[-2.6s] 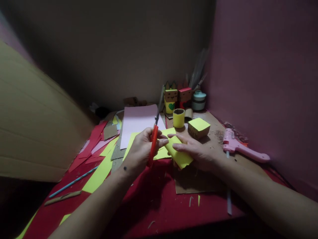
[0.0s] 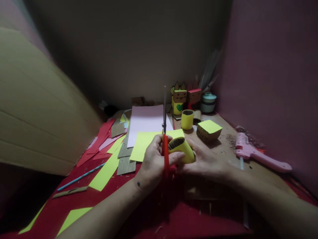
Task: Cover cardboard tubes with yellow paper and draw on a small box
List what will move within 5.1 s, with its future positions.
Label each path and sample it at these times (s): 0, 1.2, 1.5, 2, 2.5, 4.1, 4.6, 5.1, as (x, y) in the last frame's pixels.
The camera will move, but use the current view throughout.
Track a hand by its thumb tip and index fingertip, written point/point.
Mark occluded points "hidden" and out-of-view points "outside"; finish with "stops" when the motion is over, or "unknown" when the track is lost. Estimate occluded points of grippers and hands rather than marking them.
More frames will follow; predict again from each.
scissors with red and yellow handles: (165, 133) (160, 146) (160, 147) (160, 149) (163, 149) (156, 146) (158, 147) (158, 148)
yellow paper-covered tube: (182, 150) (194, 144) (193, 145) (193, 145) (191, 144) (189, 139) (192, 149) (192, 148)
left hand: (186, 153)/(172, 142) (154, 155)/(150, 154) (153, 157)/(147, 159) (152, 158)/(147, 160) (157, 157)/(149, 160) (148, 155)/(145, 156) (148, 156)/(148, 157) (148, 158)/(148, 157)
right hand: (176, 170)/(172, 148) (185, 156)/(184, 145) (186, 157)/(185, 146) (185, 157)/(185, 147) (184, 159)/(183, 145) (193, 153)/(182, 135) (195, 161)/(180, 143) (196, 160)/(181, 143)

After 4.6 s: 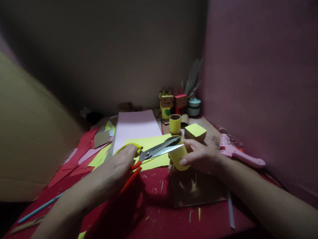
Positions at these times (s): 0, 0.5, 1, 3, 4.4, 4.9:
yellow paper-covered tube: (178, 155) (178, 154) (178, 152) (178, 148) (177, 145) (177, 144)
left hand: (134, 166)/(134, 167) (135, 169)/(134, 167) (136, 165)/(131, 166) (131, 164)/(134, 161) (136, 166)/(133, 170) (141, 167)/(134, 167)
right hand: (181, 168)/(167, 149) (182, 166)/(167, 149) (182, 164)/(169, 147) (174, 161)/(171, 145) (171, 158)/(172, 144) (171, 158)/(173, 142)

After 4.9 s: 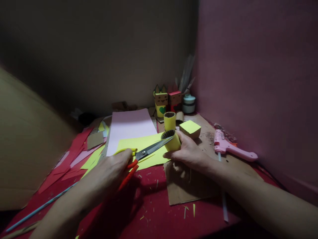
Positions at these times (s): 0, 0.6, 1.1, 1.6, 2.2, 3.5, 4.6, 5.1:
scissors with red and yellow handles: (141, 155) (140, 154) (140, 154) (143, 155) (144, 155) hidden (119, 148) (119, 148)
yellow paper-covered tube: (171, 142) (169, 144) (171, 142) (170, 143) (171, 143) (170, 143) (167, 161) (156, 149)
right hand: (164, 157)/(166, 140) (167, 155)/(165, 140) (168, 152)/(167, 139) (167, 153)/(166, 141) (169, 152)/(166, 140) (167, 155)/(166, 139) (165, 158)/(156, 157) (169, 155)/(161, 134)

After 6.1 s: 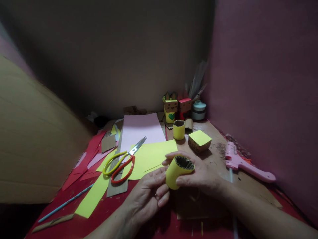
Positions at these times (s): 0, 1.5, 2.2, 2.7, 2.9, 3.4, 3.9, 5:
scissors with red and yellow handles: (130, 153) (130, 153) (130, 153) (130, 153) (130, 153) (130, 153) (126, 155) (110, 154)
yellow paper-covered tube: (178, 171) (190, 162) (188, 160) (189, 155) (189, 155) (206, 121) hidden hidden
left hand: (169, 174)/(173, 170) (170, 176)/(175, 175) (167, 175)/(171, 176) (167, 175)/(171, 175) (168, 176)/(172, 176) (169, 181)/(174, 185) (138, 162)/(140, 157) (104, 166)/(101, 162)
right hand: (176, 184)/(169, 157) (183, 169)/(181, 151) (189, 170)/(180, 150) (187, 161)/(186, 140) (187, 160)/(187, 137) (201, 121)/(206, 111) (190, 125)/(189, 118) (184, 122)/(185, 119)

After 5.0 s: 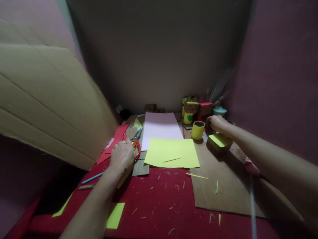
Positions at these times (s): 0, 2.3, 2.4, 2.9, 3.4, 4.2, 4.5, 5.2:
bare brown cardboard tube: (209, 125) (215, 140) (218, 140) (209, 146) (201, 150) (207, 166) (208, 166) (201, 160)
large yellow paper sheet: (172, 153) (159, 106) (170, 126) (185, 160) (185, 160) (198, 151) (200, 150) (198, 149)
left hand: (131, 149)/(128, 146) (146, 123)/(147, 124) (170, 143)/(169, 148) (183, 195)/(188, 184) (185, 188)/(184, 185) (204, 175)/(206, 174) (201, 172)/(203, 172) (184, 173)/(184, 156)
right hand: (203, 123)/(204, 121) (221, 141)/(219, 136) (223, 141)/(221, 135) (215, 147)/(214, 141) (211, 152)/(208, 144) (213, 167)/(217, 165) (213, 166)/(218, 162) (211, 163)/(212, 157)

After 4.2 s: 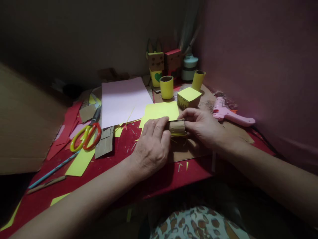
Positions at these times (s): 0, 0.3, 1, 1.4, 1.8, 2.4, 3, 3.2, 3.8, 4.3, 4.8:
bare brown cardboard tube: (171, 127) (172, 127) (168, 123) (167, 122) (169, 119) (165, 123) (162, 126) (163, 125) (163, 124) (164, 125) (160, 129)
left hand: (168, 137)/(170, 136) (165, 135)/(168, 134) (149, 141)/(146, 123) (128, 121)/(129, 120) (151, 125)/(157, 122) (159, 128)/(159, 128) (155, 132)/(153, 131) (154, 132)/(153, 130) (154, 131)/(152, 132) (146, 129)/(146, 129) (146, 133)/(136, 120)
right hand: (178, 127)/(181, 123) (178, 126)/(182, 120) (177, 123)/(177, 116) (178, 120)/(178, 115) (181, 120)/(178, 113) (178, 119)/(180, 106) (176, 125)/(179, 121) (176, 127)/(182, 124) (175, 128)/(174, 122) (176, 128)/(174, 121) (174, 132)/(167, 123)

